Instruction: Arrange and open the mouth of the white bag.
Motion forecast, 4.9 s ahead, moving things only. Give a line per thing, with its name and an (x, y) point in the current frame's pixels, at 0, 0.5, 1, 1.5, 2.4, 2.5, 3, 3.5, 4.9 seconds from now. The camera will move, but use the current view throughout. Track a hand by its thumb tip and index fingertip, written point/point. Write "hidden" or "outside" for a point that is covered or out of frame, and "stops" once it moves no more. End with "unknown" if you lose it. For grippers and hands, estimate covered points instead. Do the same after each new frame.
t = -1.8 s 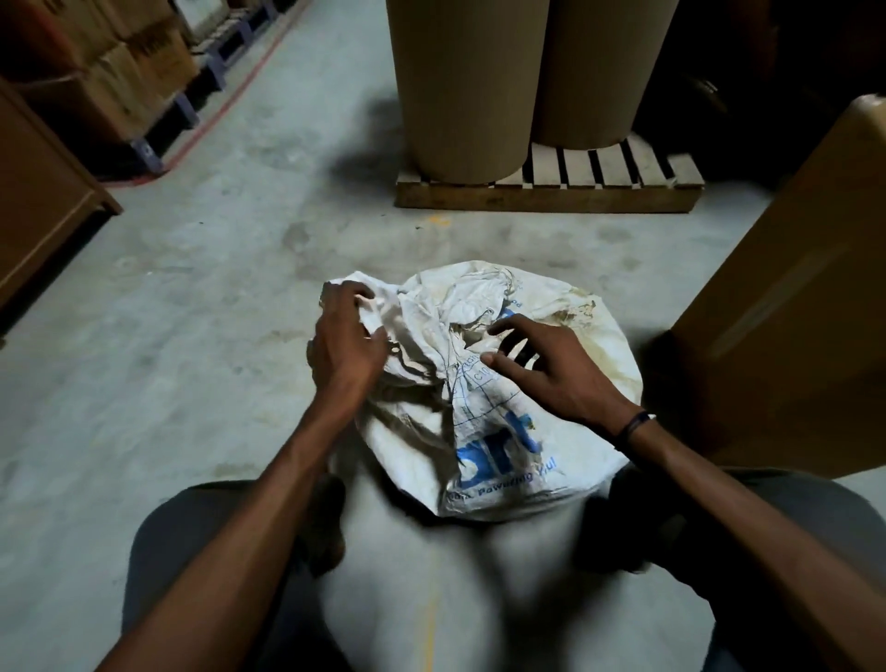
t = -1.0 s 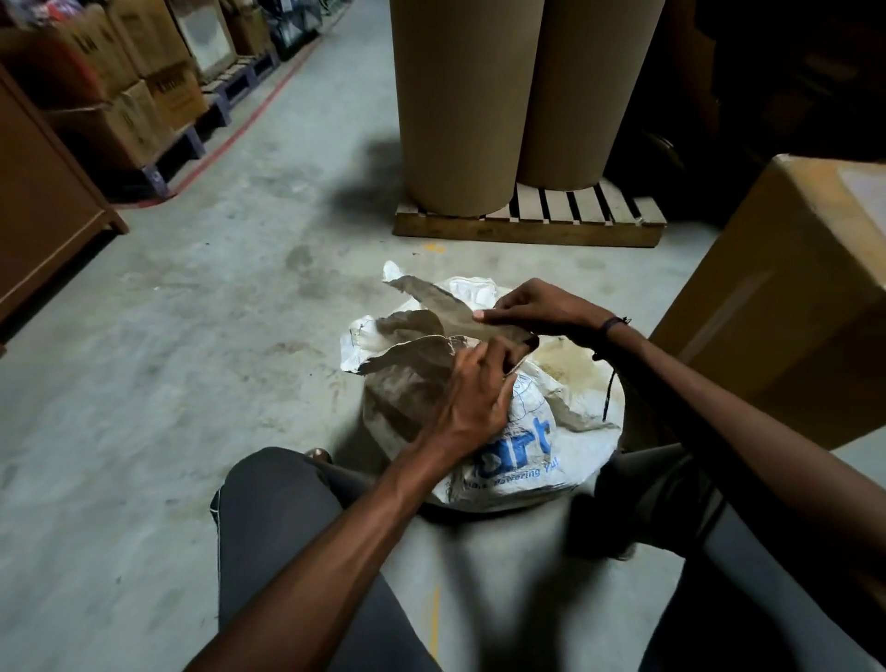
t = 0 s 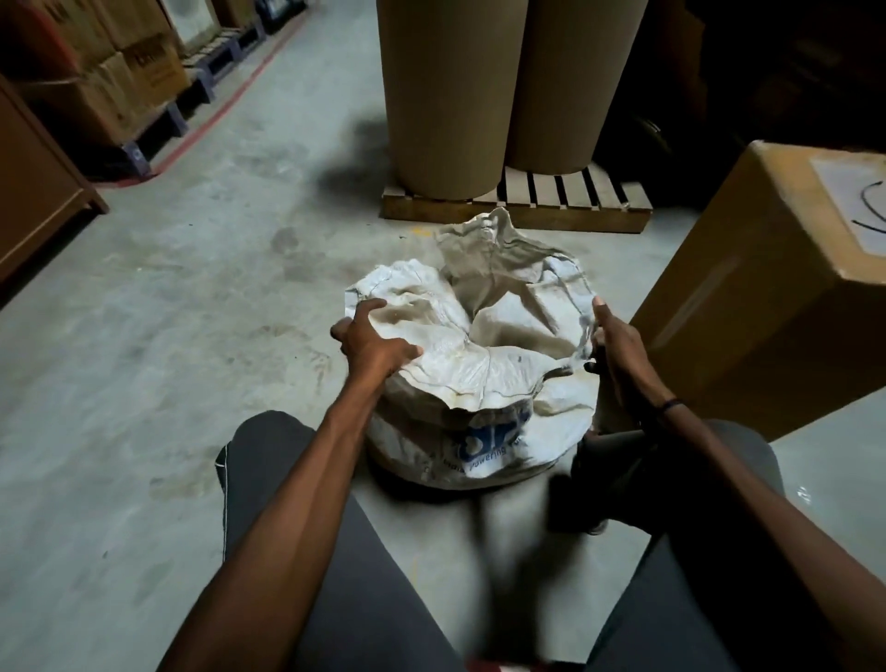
white woven sack with blue print: (476, 360) (472, 361) (483, 359) (497, 358) (487, 365) (488, 367) (494, 362) (466, 386) (482, 376)
left hand: (419, 349)/(389, 309) (433, 342)/(419, 281) (428, 351)/(425, 313) (434, 399)/(445, 290) (477, 311)/(470, 301) (485, 309)/(471, 300) (497, 351)/(480, 334) (410, 408)/(442, 327) (462, 276)/(465, 265)
right hand: (597, 298)/(583, 330) (480, 322)/(459, 293) (512, 352)/(517, 339) (546, 376)/(565, 365) (510, 368)/(520, 336) (511, 370)/(521, 336) (495, 358)/(493, 327) (551, 395)/(543, 343) (528, 315)/(520, 293)

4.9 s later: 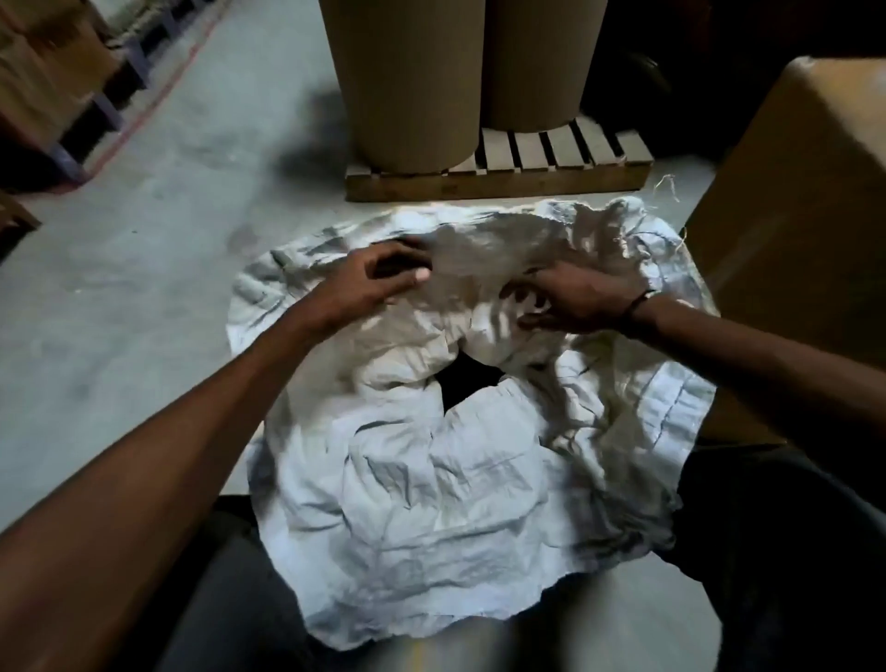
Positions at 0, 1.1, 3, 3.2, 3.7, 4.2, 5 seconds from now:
white woven sack with blue print: (468, 413) (473, 407) (476, 408) (486, 416) (481, 432) (472, 413) (467, 385)
left hand: (428, 284)/(431, 267) (425, 248)/(404, 246) (329, 313)/(323, 321) (331, 337)/(296, 343) (359, 445)/(313, 512) (337, 443)/(360, 472) (358, 386)/(320, 425)
right hand: (521, 326)/(508, 295) (506, 270)/(510, 256) (543, 270)/(560, 293) (543, 294)/(570, 280) (578, 389)/(629, 368) (502, 408)/(563, 386) (581, 354)/(594, 333)

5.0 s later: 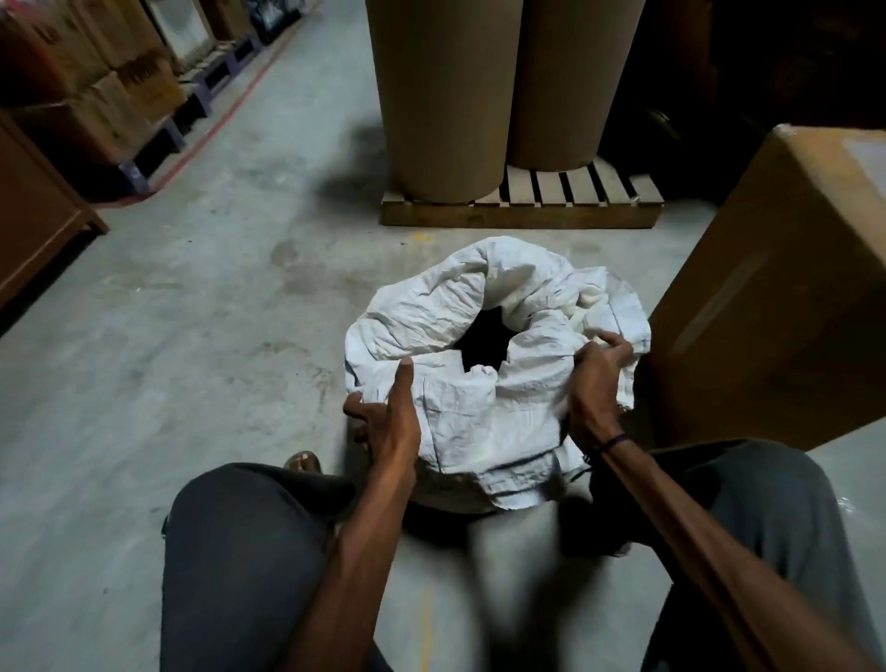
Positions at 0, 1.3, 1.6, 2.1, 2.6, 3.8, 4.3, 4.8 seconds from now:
white woven sack with blue print: (491, 371) (503, 407) (510, 417) (502, 395) (498, 390) (485, 380) (486, 377) (492, 377)
left hand: (405, 365)/(368, 399) (440, 400)/(412, 359) (449, 406)/(435, 393) (472, 369)/(483, 355) (448, 400)/(460, 320) (392, 422)/(403, 340) (469, 328)/(452, 285) (481, 327)/(452, 275)
right hand: (586, 352)/(597, 335) (549, 364)/(580, 330) (570, 408)/(586, 357) (588, 343)/(589, 302) (537, 398)/(519, 345) (571, 342)/(544, 303) (527, 362)/(519, 295) (532, 352)/(531, 290)

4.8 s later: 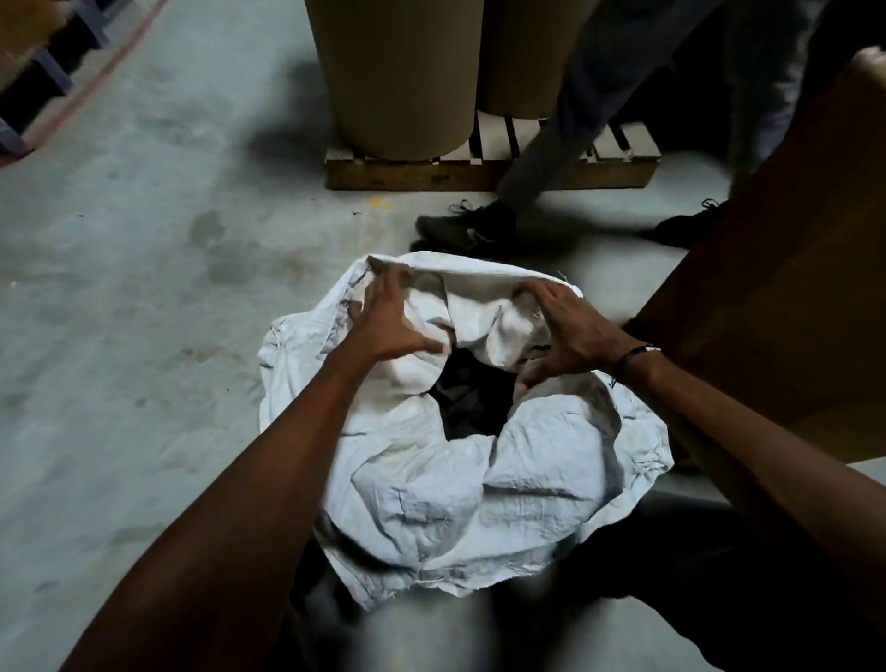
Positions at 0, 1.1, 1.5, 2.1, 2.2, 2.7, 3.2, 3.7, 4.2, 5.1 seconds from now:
white woven sack with blue print: (468, 423) (460, 437) (470, 436) (465, 433) (466, 430) (468, 435) (462, 444) (462, 435) (469, 441) (460, 414)
left hand: (450, 354)/(408, 276) (446, 380)/(419, 287) (411, 481)/(411, 344) (448, 438)/(456, 328) (460, 415)/(452, 303) (428, 478)/(433, 354) (406, 436)/(414, 373) (521, 491)/(493, 454) (502, 421)/(491, 420) (443, 459)/(404, 455)
right hand: (522, 388)/(518, 296) (515, 432)/(487, 371) (564, 441)/(510, 322) (557, 485)/(499, 391) (569, 496)/(496, 395) (567, 462)/(512, 351) (556, 426)/(518, 350) (516, 418)/(503, 358) (507, 435)/(505, 361) (514, 396)/(529, 375)

